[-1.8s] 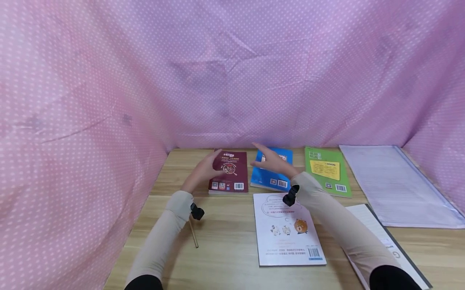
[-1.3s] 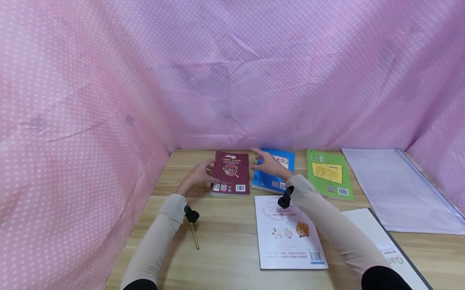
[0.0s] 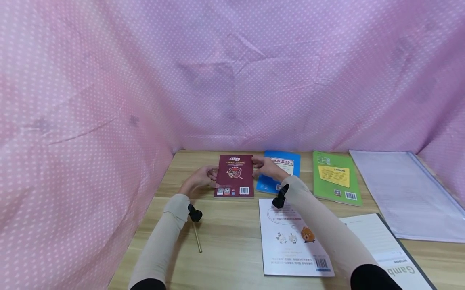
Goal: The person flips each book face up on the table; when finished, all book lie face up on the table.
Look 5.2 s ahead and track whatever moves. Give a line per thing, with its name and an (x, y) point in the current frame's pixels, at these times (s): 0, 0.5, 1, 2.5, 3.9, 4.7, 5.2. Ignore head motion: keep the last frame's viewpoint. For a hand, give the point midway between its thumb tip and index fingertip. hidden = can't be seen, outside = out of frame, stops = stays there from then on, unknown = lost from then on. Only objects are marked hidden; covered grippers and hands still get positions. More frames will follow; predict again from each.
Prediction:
left hand: (216, 177) (217, 178) (217, 178) (219, 181) (228, 183) (235, 170) (234, 169)
right hand: (251, 166) (251, 168) (249, 168) (246, 155) (242, 154) (238, 155) (234, 155)

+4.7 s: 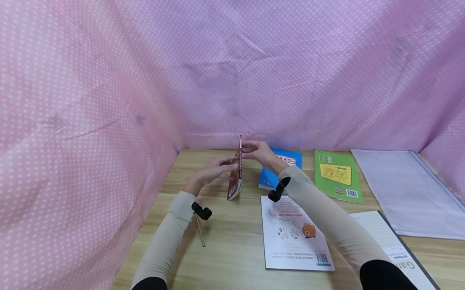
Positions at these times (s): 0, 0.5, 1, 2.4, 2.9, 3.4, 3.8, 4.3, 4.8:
maroon comic book: (237, 169) (234, 169) (231, 167) (220, 168) (227, 170) (234, 170) (237, 171) (238, 167) (237, 166)
left hand: (236, 164) (235, 163) (228, 160) (206, 162) (208, 169) (214, 173) (217, 175) (217, 171) (217, 171)
right hand: (239, 149) (235, 150) (233, 155) (231, 166) (239, 167) (245, 165) (249, 165) stops

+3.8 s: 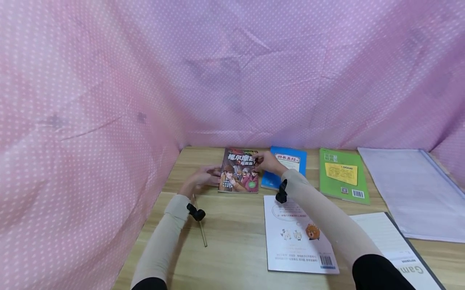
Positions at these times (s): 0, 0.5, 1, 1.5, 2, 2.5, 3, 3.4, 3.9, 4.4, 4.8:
left hand: (219, 174) (220, 170) (219, 170) (219, 170) (215, 170) (212, 171) (211, 170) (211, 169) (225, 160) (252, 161) (262, 166)
right hand: (252, 164) (253, 161) (254, 161) (253, 161) (249, 162) (245, 163) (245, 163) (246, 161) (252, 154) (273, 150) (289, 152)

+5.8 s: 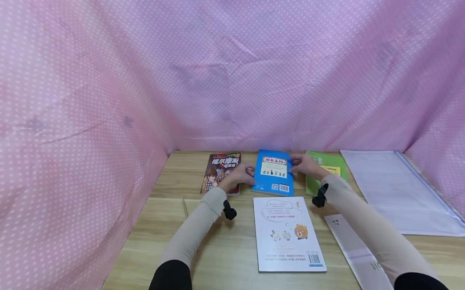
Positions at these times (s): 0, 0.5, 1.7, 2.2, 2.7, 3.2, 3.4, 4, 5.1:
blue book: (274, 172) (273, 172) (273, 172) (273, 172) (273, 171) (273, 169) (273, 168) (271, 166) (265, 162)
left hand: (255, 176) (255, 177) (256, 176) (256, 176) (256, 176) (255, 177) (255, 176) (257, 178) (263, 166)
right hand: (289, 164) (287, 165) (288, 166) (287, 166) (287, 165) (287, 158) (287, 156) (285, 151) (267, 149)

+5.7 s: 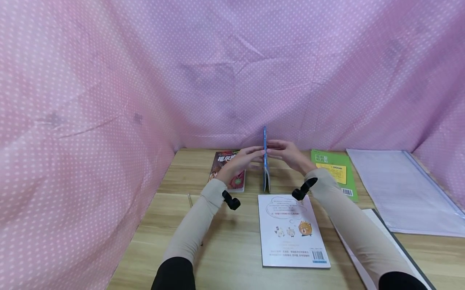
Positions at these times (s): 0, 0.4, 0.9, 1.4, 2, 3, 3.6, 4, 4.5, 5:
blue book: (266, 160) (261, 160) (256, 161) (254, 162) (254, 163) (264, 167) (267, 168) stops
left hand: (264, 151) (260, 150) (251, 151) (246, 151) (240, 156) (246, 165) (250, 168) (251, 170) stops
right hand: (266, 147) (261, 150) (257, 154) (258, 160) (261, 163) (275, 167) (280, 167) stops

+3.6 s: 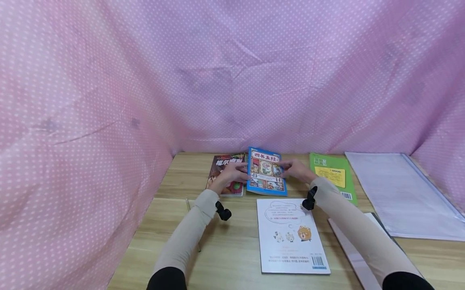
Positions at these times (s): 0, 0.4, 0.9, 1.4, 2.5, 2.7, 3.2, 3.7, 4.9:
left hand: (248, 171) (250, 174) (249, 175) (250, 176) (252, 179) (252, 180) (252, 179) (253, 175) (295, 178)
right hand: (278, 171) (280, 171) (281, 170) (280, 170) (280, 170) (280, 171) (280, 170) (281, 168) (327, 158)

